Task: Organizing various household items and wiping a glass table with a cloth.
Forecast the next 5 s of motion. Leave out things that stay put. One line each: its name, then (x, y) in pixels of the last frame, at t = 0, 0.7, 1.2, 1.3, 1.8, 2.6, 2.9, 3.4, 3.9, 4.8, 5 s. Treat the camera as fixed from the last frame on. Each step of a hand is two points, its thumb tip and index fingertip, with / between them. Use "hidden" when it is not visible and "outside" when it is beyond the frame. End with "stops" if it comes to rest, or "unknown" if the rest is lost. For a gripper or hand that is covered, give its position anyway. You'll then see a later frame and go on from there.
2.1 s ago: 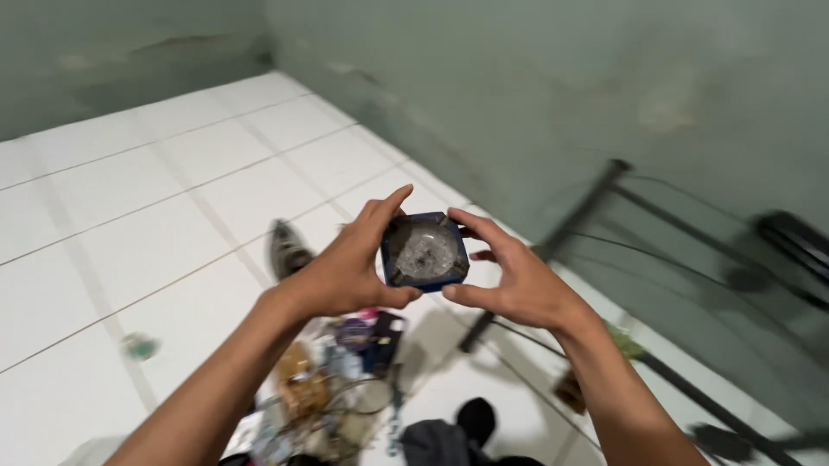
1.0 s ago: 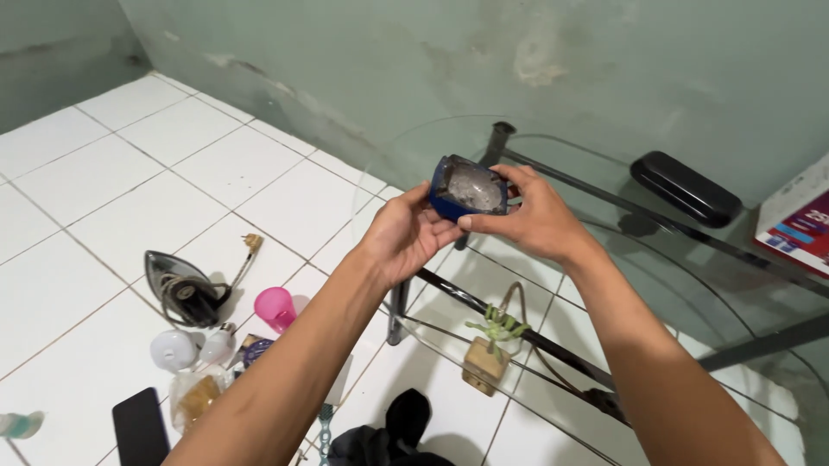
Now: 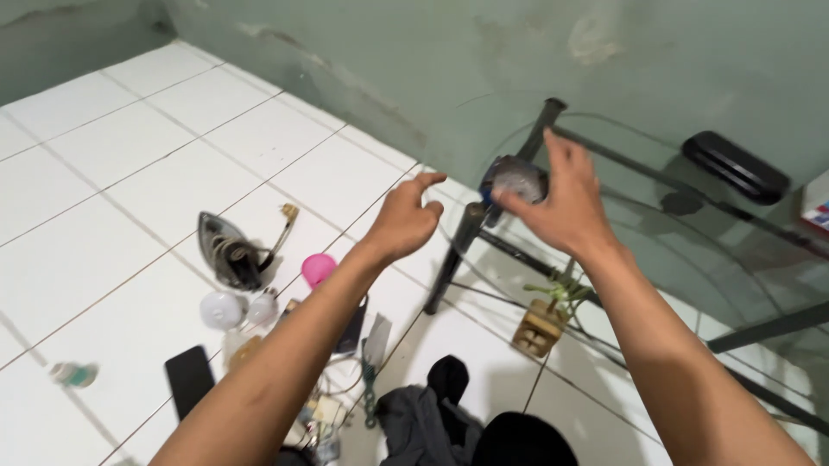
blue square ashtray: (514, 181) (514, 181) (514, 181) (514, 181) (531, 174) (556, 162) (560, 138) stops
purple sealed drink cup: (298, 316) (294, 322) (290, 311) (291, 297) (525, 150) (644, 136) (656, 119) stops
left hand: (433, 204)/(438, 175) (257, 320)/(261, 318) (279, 348)/(270, 322) (292, 334)/(276, 299) (498, 215)/(482, 151) (571, 200)/(517, 134) (530, 179)/(480, 133) (477, 178)/(438, 175) (469, 179)/(442, 177) (551, 203)/(549, 176) (545, 208)/(542, 187)
right hand: (495, 200)/(545, 138) (297, 336)/(311, 310) (290, 330)/(303, 287) (283, 317)/(298, 265) (488, 195)/(501, 161) (607, 176)/(624, 157) (659, 205)/(688, 191) (774, 316)/(786, 321) (810, 359)/(784, 355) (634, 285)/(661, 262) (631, 281)/(657, 263)

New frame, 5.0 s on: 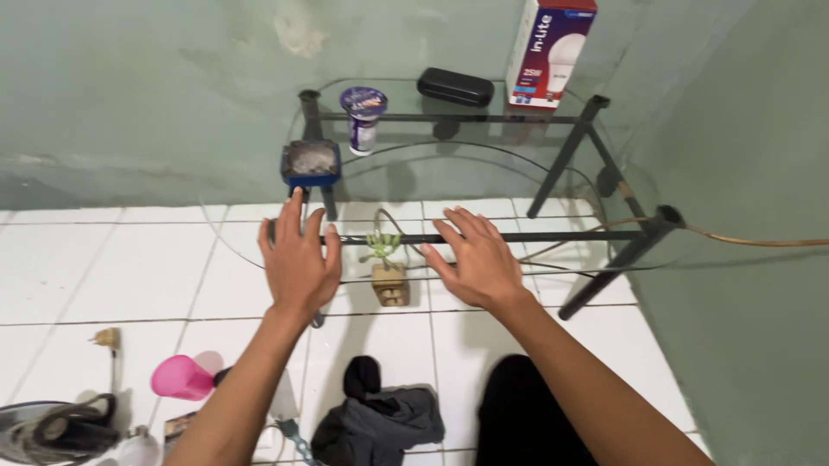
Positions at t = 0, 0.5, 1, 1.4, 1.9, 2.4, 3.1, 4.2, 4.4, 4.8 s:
clear bag of fried snacks: outside outside outside outside outside outside (348, 250) (434, 184) stops
left hand: (332, 230)/(322, 212) (343, 232)/(328, 206) (191, 412)/(141, 387) outside outside outside (297, 192)/(285, 190) (218, 316)/(212, 321) (179, 380)/(177, 378) outside
right hand: (424, 248)/(436, 221) (449, 231)/(452, 224) (267, 427)/(259, 420) outside outside outside/(129, 453) (351, 233)/(354, 210) (248, 351)/(225, 295) (208, 397)/(180, 352) (217, 432)/(212, 415)

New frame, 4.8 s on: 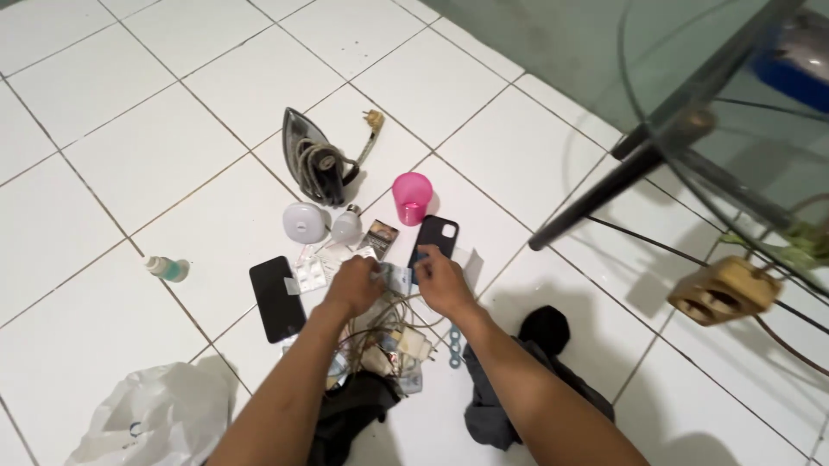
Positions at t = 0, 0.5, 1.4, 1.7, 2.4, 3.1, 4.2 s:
blue lighter: (420, 263) (429, 265) (704, 139) (714, 145) (714, 145) (714, 145) (773, 155)
dark cigarette pack: (378, 238) (378, 238) (378, 238) (378, 238) (384, 239) (421, 210) (771, 133)
left hand: (382, 282)/(377, 272) (417, 262)/(414, 266) (607, 156)/(624, 139) (460, 165)/(468, 160) (386, 256)/(384, 245) (428, 233)/(400, 187) (712, 184)/(694, 132)
right hand: (416, 267)/(417, 250) (420, 276)/(435, 285) (683, 155)/(718, 171) (585, 183)/(595, 181) (386, 300)/(387, 286) (438, 240)/(421, 238) (732, 188)/(765, 157)

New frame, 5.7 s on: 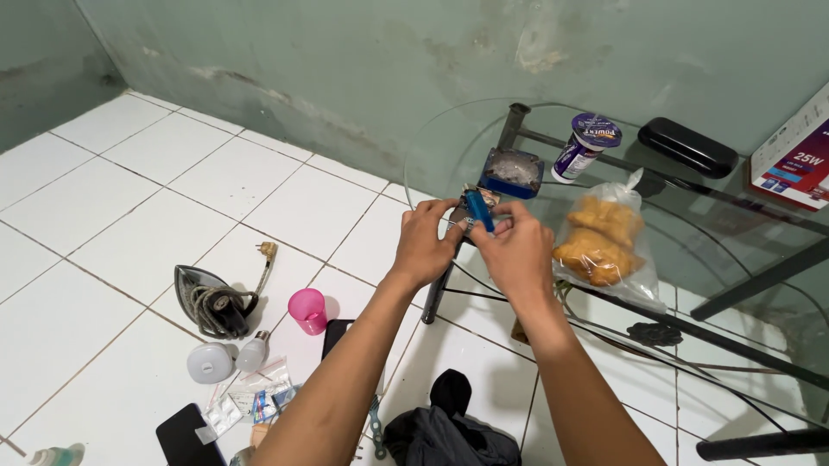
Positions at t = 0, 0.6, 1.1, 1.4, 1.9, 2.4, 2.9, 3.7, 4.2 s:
white pill blister pack: (223, 414) (223, 414) (223, 414) (223, 414) (223, 414) (223, 414) (234, 410) (252, 402) (280, 382)
left hand: (463, 227)/(457, 203) (455, 226)/(463, 200) (405, 221)/(423, 177) (283, 280)/(308, 260) (195, 423)/(207, 415) (232, 435)/(226, 437) (225, 413)/(209, 400) (234, 419)/(228, 421) (193, 426)/(154, 427)
right hand: (477, 225)/(494, 217) (467, 227)/(479, 215) (477, 229)/(481, 208) (382, 282)/(369, 274) (267, 393)/(260, 384) (296, 429)/(294, 410) (293, 400)/(300, 378) (250, 402)/(252, 378) (258, 408)/(268, 410)

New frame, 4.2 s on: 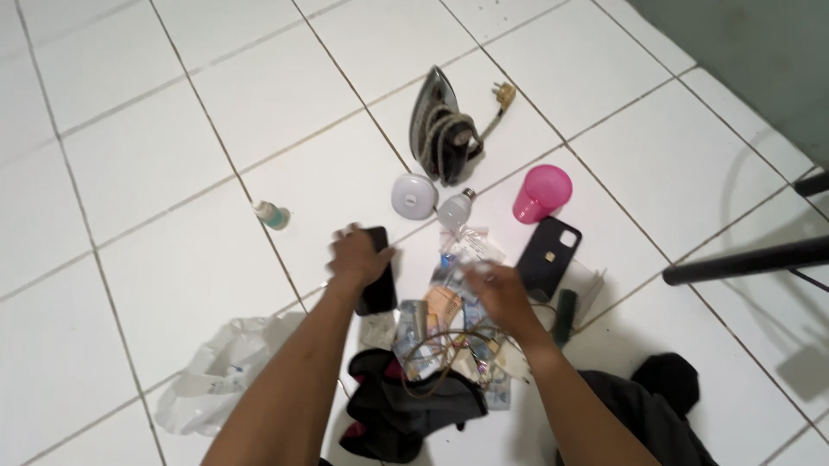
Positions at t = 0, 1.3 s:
left hand: (399, 248)/(367, 232) (377, 352)/(377, 338)
right hand: (469, 267)/(471, 272) (457, 300)/(448, 288)

